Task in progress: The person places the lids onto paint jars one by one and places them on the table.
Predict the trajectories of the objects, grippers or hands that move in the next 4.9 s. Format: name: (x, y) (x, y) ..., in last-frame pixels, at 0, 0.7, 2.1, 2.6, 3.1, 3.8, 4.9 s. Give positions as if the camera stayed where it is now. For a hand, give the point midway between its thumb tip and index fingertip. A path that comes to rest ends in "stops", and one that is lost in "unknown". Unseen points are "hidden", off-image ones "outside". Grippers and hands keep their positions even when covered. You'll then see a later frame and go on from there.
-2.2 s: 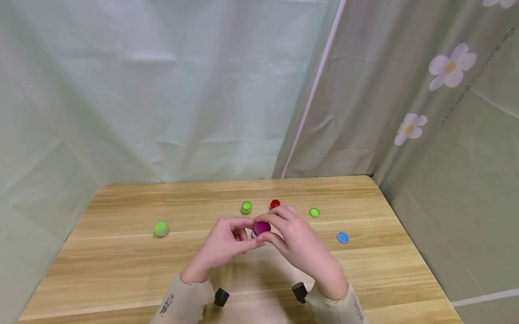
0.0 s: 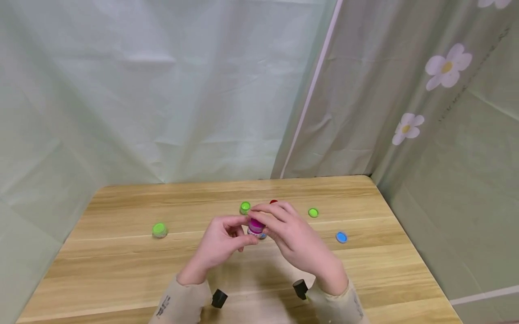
purple paint jar: (255, 230) (258, 233) (255, 234) (256, 237) (259, 233) (257, 229) (223, 217)
purple jar lid: (256, 224) (262, 227) (257, 231) (262, 233) (263, 228) (261, 226) (220, 213)
left hand: (250, 231) (253, 235) (249, 234) (250, 241) (255, 234) (253, 231) (217, 216)
right hand: (246, 223) (248, 232) (245, 229) (246, 239) (244, 232) (243, 227) (260, 210)

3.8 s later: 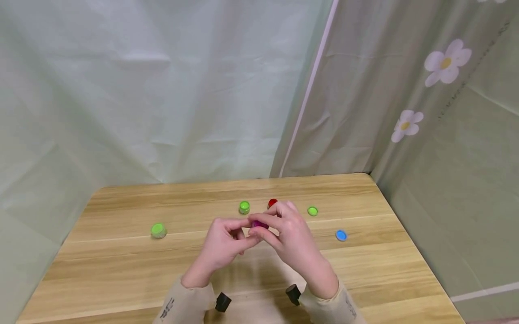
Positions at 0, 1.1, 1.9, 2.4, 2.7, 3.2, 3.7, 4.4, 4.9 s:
purple paint jar: (256, 229) (221, 217) (175, 225) (173, 228) stops
purple jar lid: (259, 225) (219, 213) (173, 221) (171, 225) stops
left hand: (252, 231) (215, 216) (168, 221) (165, 227) (167, 228) (166, 227) (184, 218) (225, 228) (225, 229)
right hand: (241, 227) (259, 209) (255, 211) (253, 211) (251, 214) (249, 216) (252, 216) (261, 213) (264, 211)

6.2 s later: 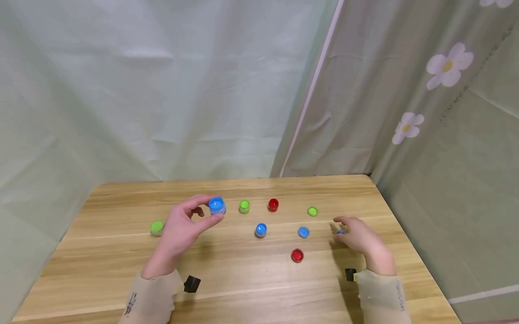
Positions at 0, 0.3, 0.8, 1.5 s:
blue paint jar: (217, 206) (217, 206) (219, 209) (225, 213)
blue jar lid: (341, 233) (340, 233) (341, 234) (329, 218)
left hand: (212, 208) (212, 208) (214, 212) (219, 215)
right hand: (325, 228) (327, 233) (330, 236) (316, 218)

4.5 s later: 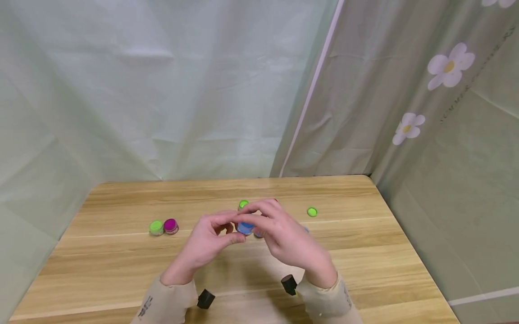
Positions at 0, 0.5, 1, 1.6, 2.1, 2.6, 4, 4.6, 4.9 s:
right hand: (235, 225) (236, 231) (243, 212) (240, 217) (237, 223) (236, 229) (236, 222) (234, 229) (238, 215)

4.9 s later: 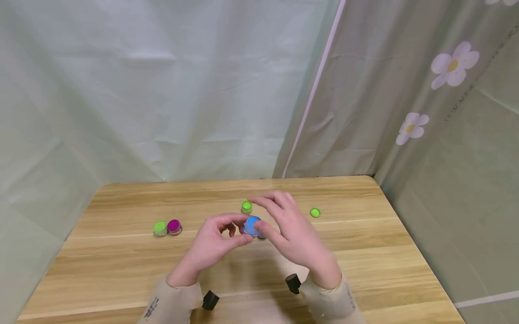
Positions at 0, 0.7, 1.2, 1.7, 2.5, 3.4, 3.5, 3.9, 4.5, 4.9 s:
blue paint jar: (251, 229) (250, 231) (250, 231) (248, 229) (194, 219) (189, 226) stops
blue jar lid: (253, 223) (252, 228) (252, 227) (251, 223) (191, 216) (187, 222) stops
left hand: (244, 231) (243, 231) (244, 232) (244, 228) (190, 217) (183, 223) (182, 225) (181, 227) (180, 224) (201, 217)
right hand: (240, 216) (238, 228) (237, 230) (234, 225) (239, 222) (244, 228) (244, 228) (245, 228) (247, 227) (265, 221)

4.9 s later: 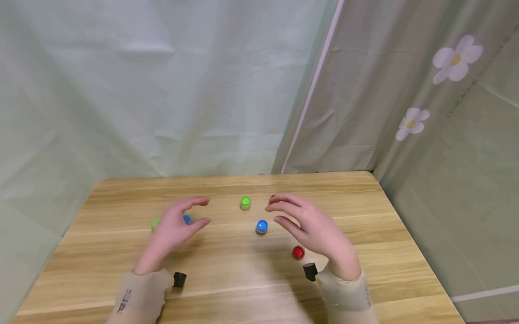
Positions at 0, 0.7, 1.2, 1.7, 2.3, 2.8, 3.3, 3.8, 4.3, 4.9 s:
blue paint jar: (262, 227) (262, 227) (264, 229) (264, 229) (264, 229) (259, 217) (258, 207) (259, 206) (258, 206) (262, 209)
blue jar lid: hidden (307, 230) (307, 230) (307, 230) (307, 230) (307, 230) (306, 231) (307, 230) (303, 222) (297, 211)
left hand: (200, 211) (240, 221) (255, 228) (257, 229) (255, 230) (252, 218) (252, 207) (250, 207) (250, 207) (254, 209)
right hand: (263, 217) (316, 211) (310, 213) (309, 214) (306, 216) (298, 222) (292, 234) (293, 231) (291, 223) (284, 211)

